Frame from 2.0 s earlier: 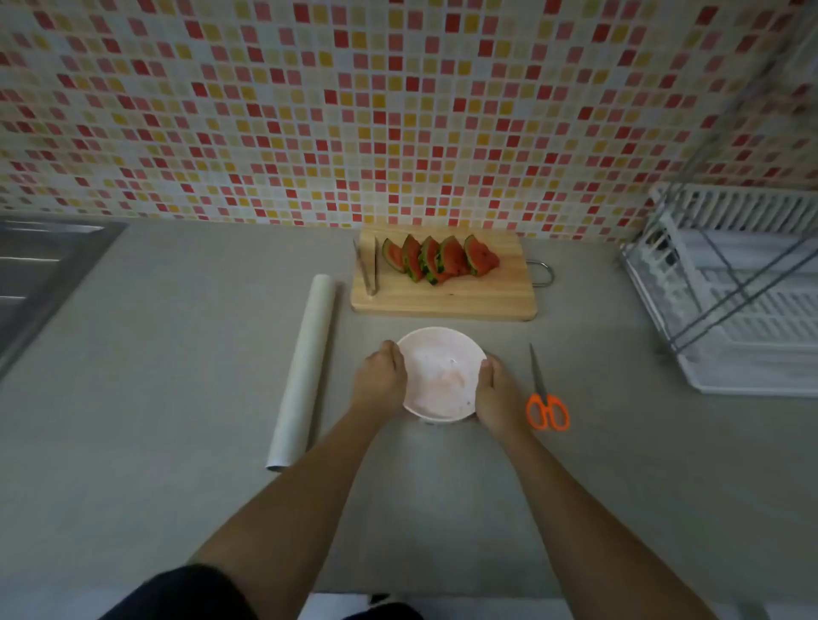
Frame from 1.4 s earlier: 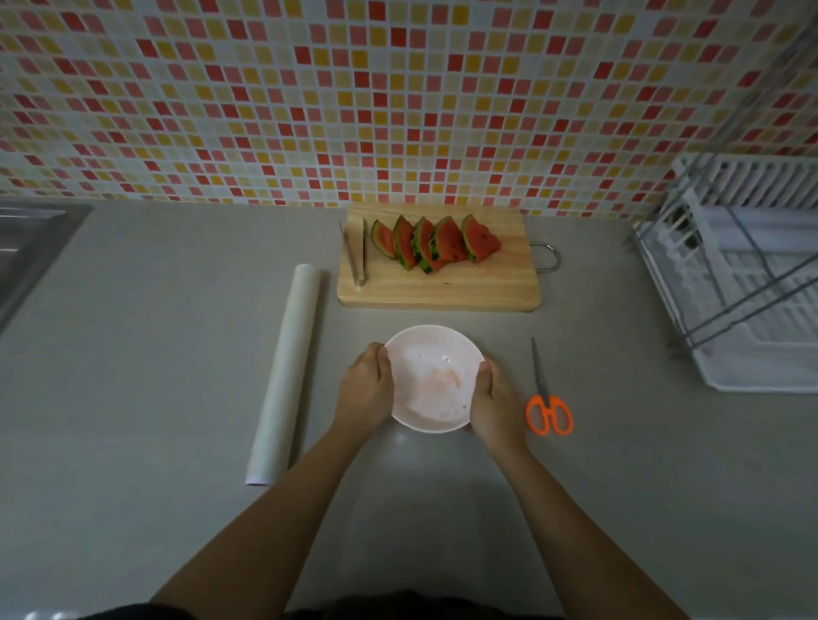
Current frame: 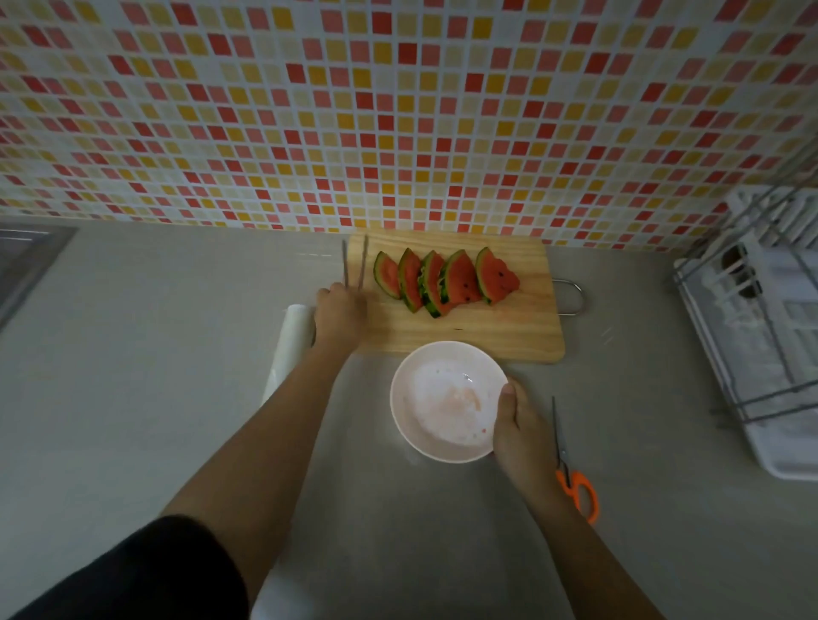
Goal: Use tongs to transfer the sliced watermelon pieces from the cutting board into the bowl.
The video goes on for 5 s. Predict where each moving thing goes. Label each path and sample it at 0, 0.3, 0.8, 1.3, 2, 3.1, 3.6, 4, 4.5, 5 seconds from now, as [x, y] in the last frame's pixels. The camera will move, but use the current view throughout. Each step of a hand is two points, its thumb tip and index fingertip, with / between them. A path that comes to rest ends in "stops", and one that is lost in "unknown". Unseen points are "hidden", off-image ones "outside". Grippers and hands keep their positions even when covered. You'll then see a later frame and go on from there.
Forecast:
metal tongs: [354, 271] [436, 274] [462, 280] [399, 338] [417, 290] [439, 287] [426, 269] [403, 378] [403, 316] [404, 325]
notched watermelon slice: [496, 276] [496, 276] [502, 276] [463, 338] [429, 408] stops
watermelon slice: [460, 279] [460, 279] [460, 279] [460, 279] [460, 279] [487, 290] [483, 268] [455, 417] [451, 426] [451, 426]
watermelon slice: [433, 284] [433, 284] [433, 284] [433, 284] [433, 284] [433, 284] [433, 284] [433, 284] [433, 284] [453, 294]
left hand: [347, 295]/[340, 294] [415, 284]/[409, 308] [446, 280]/[435, 293] [369, 353]/[374, 364] [391, 292]/[381, 313] [413, 295]/[405, 293] [398, 277]/[389, 288] [367, 375]/[375, 382] [380, 321]/[373, 332] [370, 333]/[372, 345]
right hand: [509, 385]/[491, 376] [508, 385]/[490, 377] [509, 386]/[491, 380] [509, 382]/[483, 387] [509, 379]/[486, 391] [507, 382]/[486, 377] [509, 380]/[486, 378] [514, 379]/[490, 383] [513, 378]/[490, 382] [514, 379]/[484, 392]

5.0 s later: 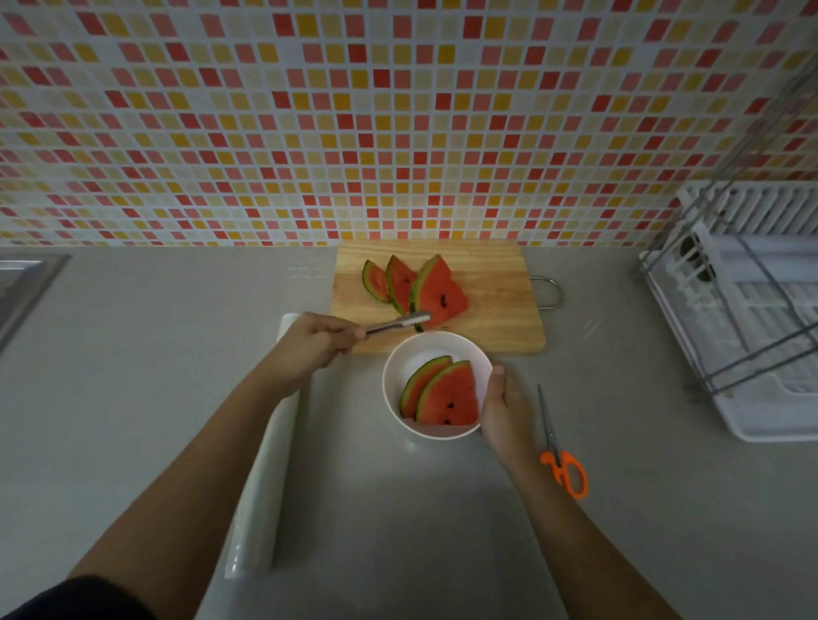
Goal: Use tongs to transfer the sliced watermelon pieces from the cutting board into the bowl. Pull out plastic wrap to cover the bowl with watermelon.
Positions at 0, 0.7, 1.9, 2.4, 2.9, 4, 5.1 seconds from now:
white bowl: [437, 385] [438, 385] [438, 386] [438, 385] [437, 385] [436, 383] [427, 446]
metal tongs: [395, 323] [394, 348] [376, 362] [353, 288] [385, 357] [366, 274] [367, 291]
watermelon slice: [438, 293] [456, 393] hidden hidden hidden hidden hidden
small watermelon slice: [374, 280] [374, 280] [374, 280] [381, 282] [417, 357] [428, 400] [428, 400]
left hand: [363, 332]/[366, 343] [361, 332]/[342, 357] [352, 349]/[349, 359] [340, 295]/[342, 314] [367, 388]/[364, 382] [367, 285]/[359, 297] [361, 385]/[391, 401]
right hand: [500, 368]/[474, 384] [502, 367]/[480, 375] [504, 367]/[479, 377] [504, 365]/[476, 377] [504, 366]/[480, 376] [501, 366]/[478, 377] [486, 401]/[467, 413]

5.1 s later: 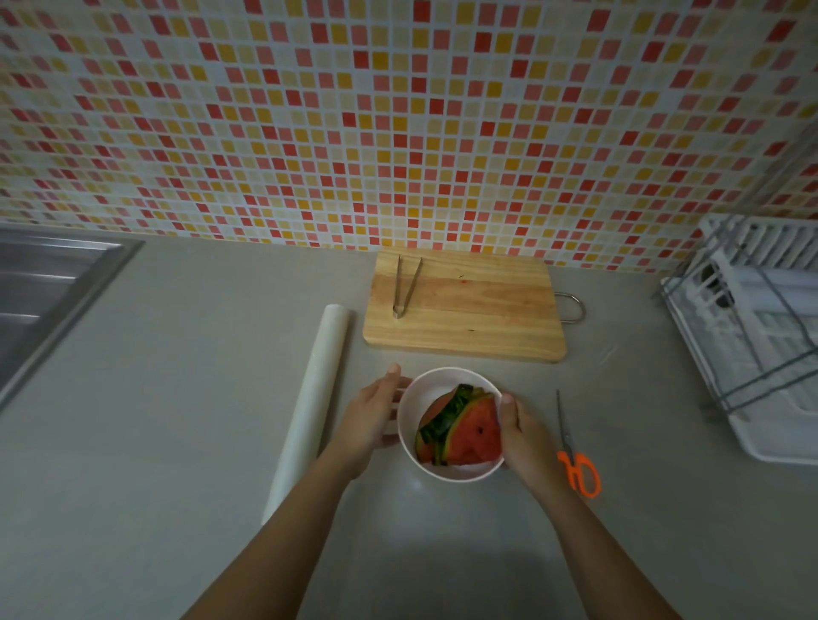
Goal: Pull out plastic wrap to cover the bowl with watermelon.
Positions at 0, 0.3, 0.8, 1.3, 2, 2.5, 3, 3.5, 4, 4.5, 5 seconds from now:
white bowl: [452, 424] [450, 436] stops
roll of plastic wrap: [308, 415] [308, 415] [312, 415] [333, 402] [468, 309] [490, 319] [490, 302] [500, 306] [494, 306] [485, 270] [474, 256]
left hand: [397, 366]/[421, 386] [397, 381]/[414, 393] [307, 394]/[309, 420] [333, 371]/[338, 389] [486, 291]/[461, 269] [509, 307]/[476, 271] [498, 293]/[471, 264] [516, 307]/[481, 268] [506, 322]/[472, 271] [496, 296]/[462, 249] [482, 292]/[451, 215]
right hand: [508, 395]/[489, 408] [509, 404]/[493, 414] [530, 397]/[523, 380] [531, 384]/[522, 366] [523, 140]/[522, 127] [545, 142]/[555, 133] [553, 163]/[552, 161] [590, 71]/[602, 47] [602, 76]/[585, 75] [538, 205]/[527, 220] [535, 168]/[535, 157]

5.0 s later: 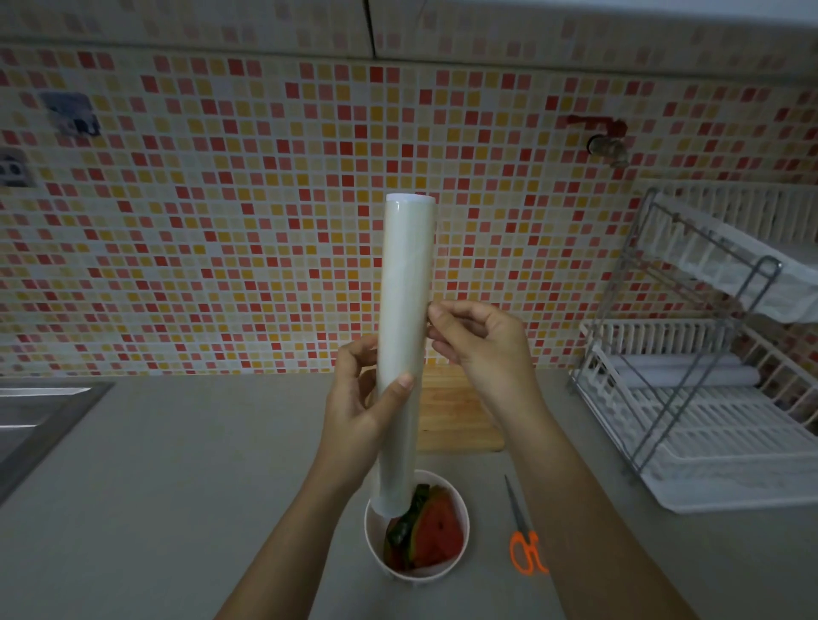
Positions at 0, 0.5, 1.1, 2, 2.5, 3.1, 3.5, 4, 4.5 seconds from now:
roll of plastic wrap: [401, 354] [403, 341] [397, 333] [407, 328] [396, 314] [396, 305] [403, 298] [404, 291] [411, 304]
left hand: [412, 377]/[390, 335] [402, 352]/[391, 315] [392, 344]/[391, 310] [402, 336]/[398, 301] [394, 319]/[386, 290] [392, 311]/[389, 284] [397, 304]/[398, 280] [399, 299]/[396, 274] [405, 301]/[409, 281]
right hand: [431, 306]/[430, 301] [446, 293]/[448, 294] [422, 330]/[425, 328] [443, 334]/[444, 342] [407, 398]/[418, 402] [425, 376]/[424, 389] [424, 397]/[431, 412] [434, 423]/[450, 403] [445, 440]/[443, 443]

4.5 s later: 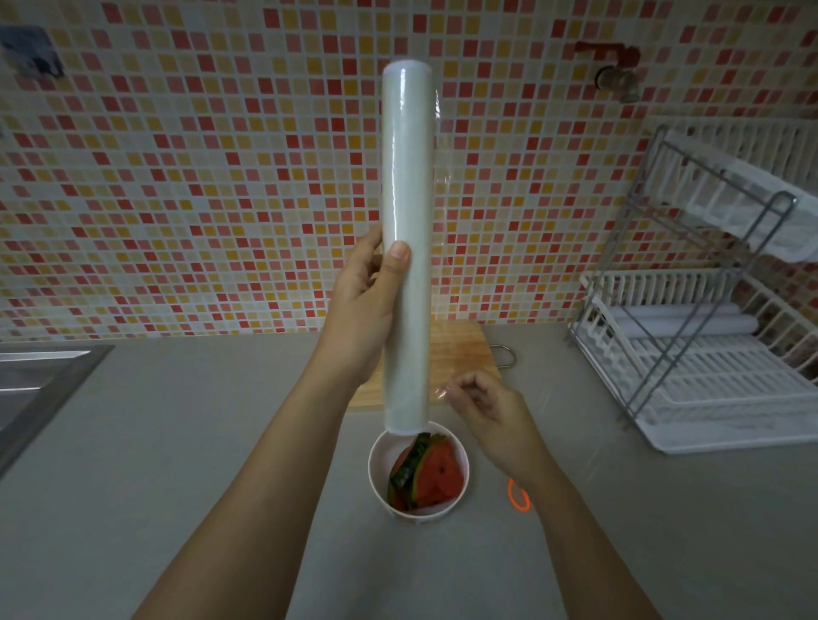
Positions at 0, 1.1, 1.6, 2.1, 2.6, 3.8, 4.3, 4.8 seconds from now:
roll of plastic wrap: [408, 248] [413, 428] [413, 454] [390, 464] [363, 470] [354, 477] stops
left hand: [402, 244]/[406, 225] [417, 377]/[420, 395] [428, 406]/[405, 422] [409, 417]/[386, 431] [382, 428]/[356, 438] [361, 440]/[359, 449] stops
right hand: [445, 386]/[444, 389] [469, 378]/[466, 401] [476, 409]/[472, 430] [469, 426]/[471, 448] [467, 427]/[468, 448] [464, 426]/[446, 413] [475, 427]/[434, 438] [485, 457]/[456, 441]

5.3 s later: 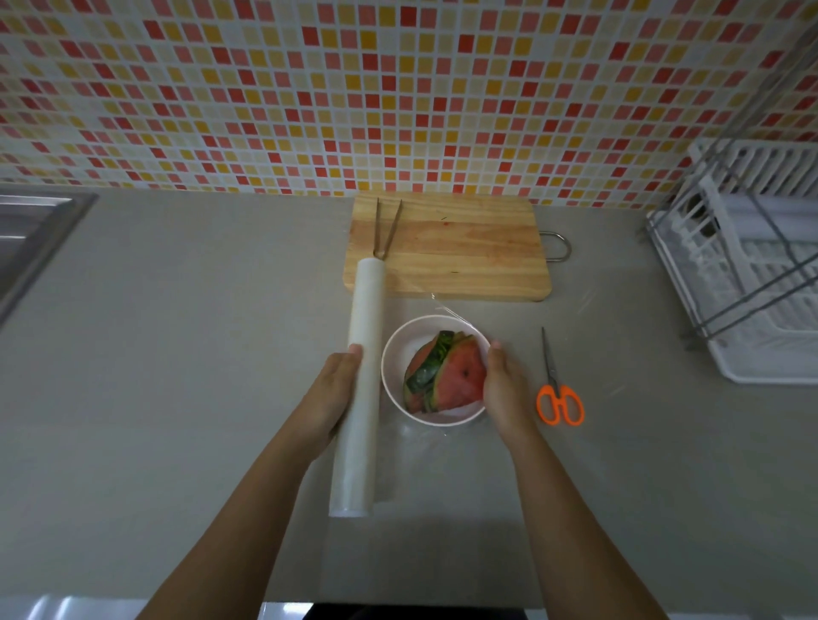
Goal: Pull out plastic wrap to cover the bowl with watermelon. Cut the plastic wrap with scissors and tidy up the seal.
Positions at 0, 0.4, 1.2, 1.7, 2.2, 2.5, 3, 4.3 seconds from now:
white bowl: [437, 371] [466, 342] [470, 332] stops
roll of plastic wrap: [362, 384] [395, 357] [394, 340] [389, 340] [390, 339] [390, 338] [389, 340] [384, 343]
orange-handled scissors: [553, 385] [553, 385] [553, 385] [553, 385] [551, 383] [556, 390] [496, 394] [400, 490]
left hand: [357, 343]/[367, 366] [415, 351]/[398, 353] [410, 366]/[390, 368] [394, 367]/[389, 381] [383, 358]/[387, 376] [381, 356]/[384, 375] stops
right hand: [498, 341]/[472, 352] [528, 316]/[507, 326] [533, 307]/[515, 319] [533, 307]/[515, 319] [558, 386]/[570, 381] [554, 393]/[570, 400] [478, 408]/[477, 382] [391, 465]/[389, 484]

